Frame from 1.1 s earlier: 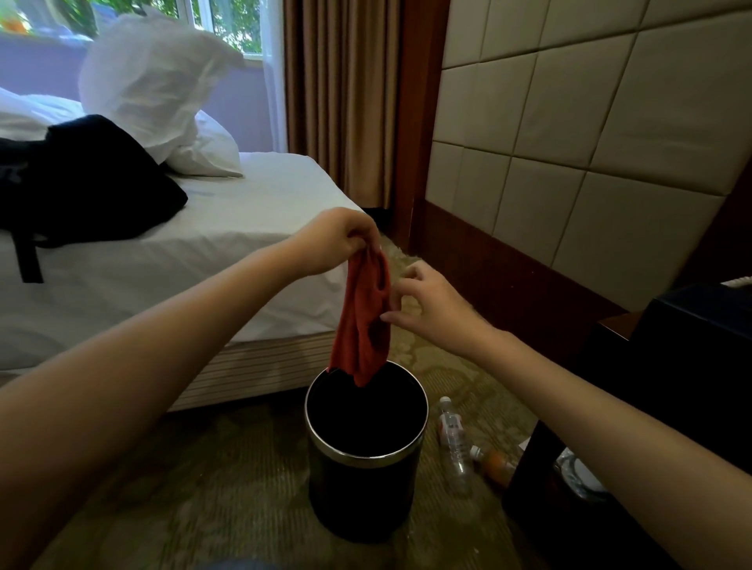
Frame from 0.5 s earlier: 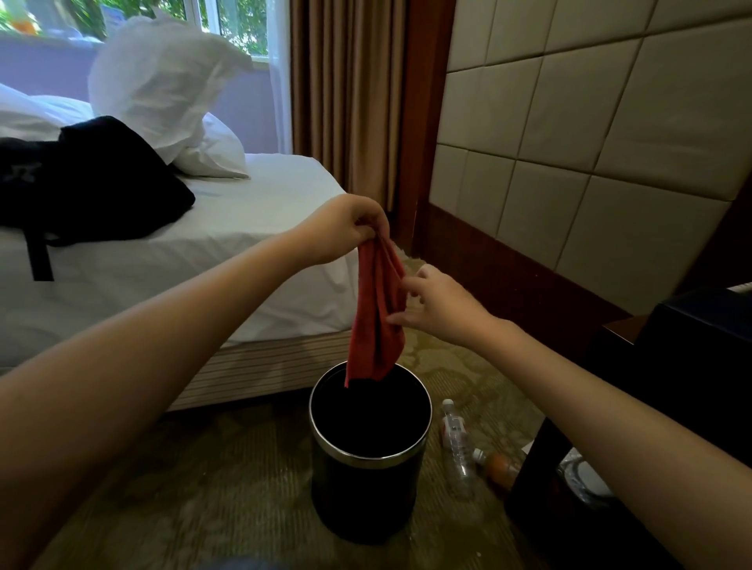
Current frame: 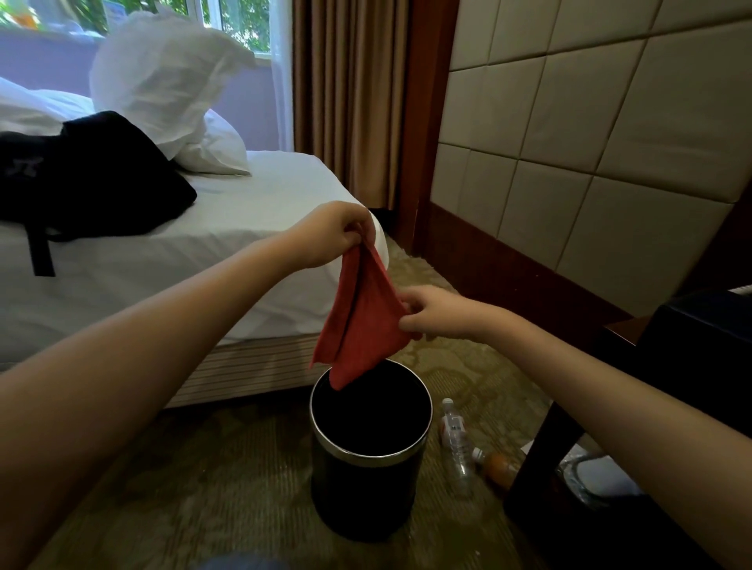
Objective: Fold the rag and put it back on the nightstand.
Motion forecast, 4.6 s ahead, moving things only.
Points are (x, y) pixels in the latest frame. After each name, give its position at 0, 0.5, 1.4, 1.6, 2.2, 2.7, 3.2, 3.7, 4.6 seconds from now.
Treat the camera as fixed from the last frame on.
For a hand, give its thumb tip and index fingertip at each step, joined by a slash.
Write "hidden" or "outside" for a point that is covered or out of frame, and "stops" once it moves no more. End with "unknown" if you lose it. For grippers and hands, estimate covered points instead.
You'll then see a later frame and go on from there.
red cloth rag: (362, 317) (398, 311) (388, 323) (380, 320) (391, 309) (395, 305) (417, 257) (501, 120) hidden
left hand: (351, 234)/(370, 239) (329, 256)/(346, 258) (370, 261)/(371, 249) (366, 255)/(366, 245) (345, 274)/(340, 270) (354, 280)/(354, 277) (385, 233)/(384, 230) (449, 97)/(451, 106) outside
right hand: (397, 324)/(383, 316) (437, 259)/(444, 248) (428, 284)/(427, 310) (430, 342)/(427, 327) (445, 275)/(443, 272) (442, 278)/(439, 274) (461, 242)/(462, 243) (580, 83)/(573, 85) unknown

